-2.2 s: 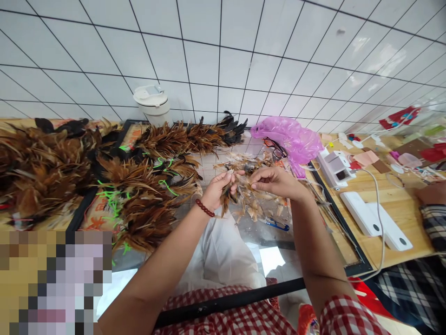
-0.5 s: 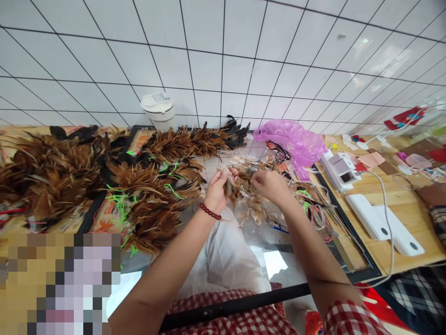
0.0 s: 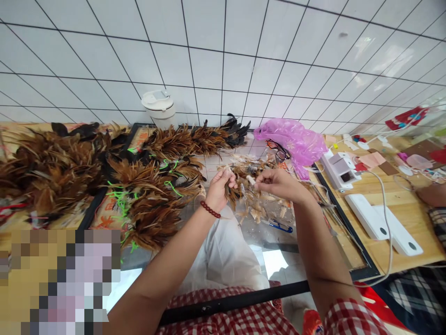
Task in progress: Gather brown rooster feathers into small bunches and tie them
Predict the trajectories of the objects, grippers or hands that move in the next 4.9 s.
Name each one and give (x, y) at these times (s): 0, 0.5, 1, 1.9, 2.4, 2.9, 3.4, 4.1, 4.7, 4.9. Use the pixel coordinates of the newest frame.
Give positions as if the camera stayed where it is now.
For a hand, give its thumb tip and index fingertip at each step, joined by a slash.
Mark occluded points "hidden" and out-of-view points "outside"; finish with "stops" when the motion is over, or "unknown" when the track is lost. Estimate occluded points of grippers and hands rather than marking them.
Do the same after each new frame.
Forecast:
small bunch of brown feathers: (229, 186) (237, 191) (236, 189) (238, 193) (240, 197) (228, 190) (212, 173) (215, 197) (221, 203) (220, 206)
left hand: (232, 169)/(230, 176) (241, 174)/(240, 176) (242, 176)/(241, 182) (245, 178)/(242, 185) (250, 182)/(249, 188) (226, 166)/(228, 177) (201, 144)/(209, 159) (214, 172)/(215, 182) (224, 181)/(222, 189) (225, 184)/(222, 192)
right hand: (253, 188)/(255, 190) (238, 182)/(244, 186) (242, 178)/(241, 178) (253, 185)/(244, 175) (243, 178)/(244, 181) (243, 190)/(240, 192) (214, 234)/(200, 241) (245, 218)/(240, 212) (280, 242)/(273, 239) (277, 202)/(270, 200)

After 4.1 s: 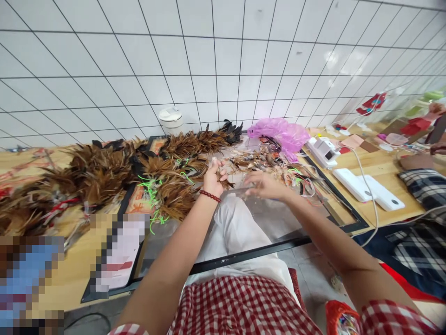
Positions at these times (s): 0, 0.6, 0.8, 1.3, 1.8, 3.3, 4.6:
small bunch of brown feathers: (221, 177) (226, 183) (225, 184) (226, 185) (225, 187) (229, 191) (223, 182)
left hand: (217, 157)/(219, 165) (226, 164)/(225, 172) (227, 166)/(226, 174) (228, 167)/(226, 175) (228, 168)/(227, 175) (237, 172)/(234, 179) (230, 170)/(225, 177)
right hand: (247, 192)/(242, 188) (277, 207)/(272, 207) (271, 177)/(266, 178) (255, 171)/(252, 170) (257, 166)/(256, 166) (236, 171)/(233, 166) (271, 153)/(269, 157)

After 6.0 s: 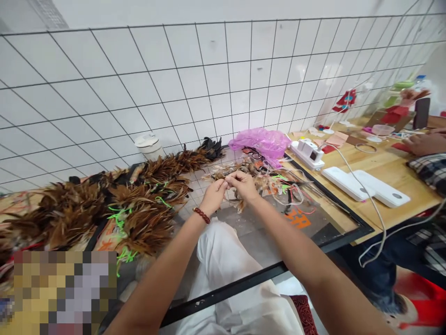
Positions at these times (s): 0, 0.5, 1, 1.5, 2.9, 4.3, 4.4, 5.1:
small bunch of brown feathers: (223, 191) (210, 199) (223, 188) (220, 191) (206, 209) (210, 212) stops
left hand: (229, 183)/(227, 190) (215, 190)/(215, 198) (229, 182)/(234, 178) (225, 185)/(223, 194) (206, 190)/(204, 194) (210, 191)/(209, 195) stops
right hand: (225, 178)/(226, 183) (227, 176)/(227, 179) (226, 177)/(225, 181) (221, 181)/(221, 186) (257, 193)/(254, 189) (259, 170)/(257, 161) (264, 169)/(262, 160) (253, 191)/(243, 192)

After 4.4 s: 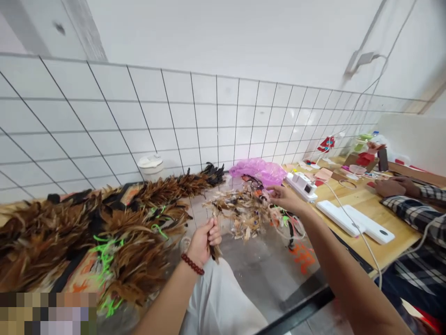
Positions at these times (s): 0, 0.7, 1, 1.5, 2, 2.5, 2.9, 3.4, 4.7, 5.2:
right hand: (269, 198)/(266, 189) (258, 221)/(247, 221) (260, 216)/(250, 215) (255, 207)/(246, 209) (244, 206)/(241, 208) (295, 232)/(287, 232) (288, 236)/(284, 238) (241, 248)/(234, 237) (248, 223)/(244, 220) (243, 235)/(239, 235)

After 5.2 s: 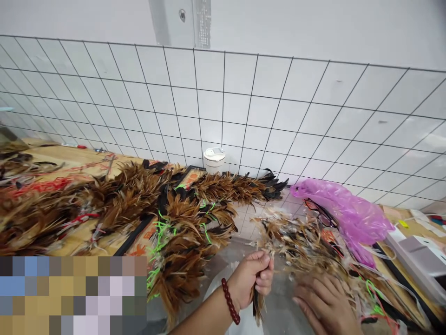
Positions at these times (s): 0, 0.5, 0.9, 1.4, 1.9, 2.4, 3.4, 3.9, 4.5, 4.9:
small bunch of brown feathers: (259, 293) (259, 289) (260, 286) (264, 289) (267, 292) (266, 289) (267, 292) (269, 289) (266, 293) (269, 289)
left hand: (271, 257)/(268, 267) (273, 255)/(270, 268) (273, 255)/(270, 269) (277, 256)/(274, 269) (281, 257)/(278, 268) (284, 260)/(280, 268) (287, 264)/(282, 271) stops
right hand: (301, 296)/(294, 292) (301, 293)/(294, 292) (300, 296)/(294, 292) (302, 296)/(292, 289) (298, 288)/(291, 287) (294, 284)/(289, 283) (328, 287)/(318, 286) (309, 257)/(302, 254) (332, 269)/(321, 262) (335, 272)/(320, 260)

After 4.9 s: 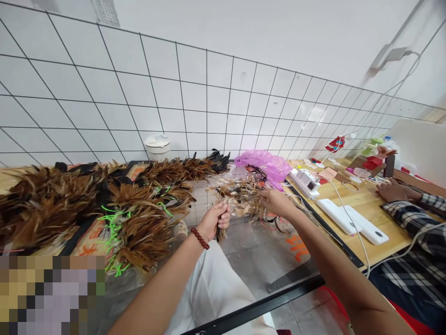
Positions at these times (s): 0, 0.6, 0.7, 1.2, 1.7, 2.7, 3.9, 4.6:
thin pinkish string: (282, 223) (282, 223) (282, 223) (282, 223) (282, 223) (292, 210) (347, 184) (325, 239)
right hand: (261, 202)/(254, 200) (248, 194)/(247, 195) (249, 191)/(246, 189) (277, 227)/(272, 224) (313, 192)/(316, 194) (289, 207)/(286, 198) (372, 165)/(375, 166) (318, 216)/(307, 207)

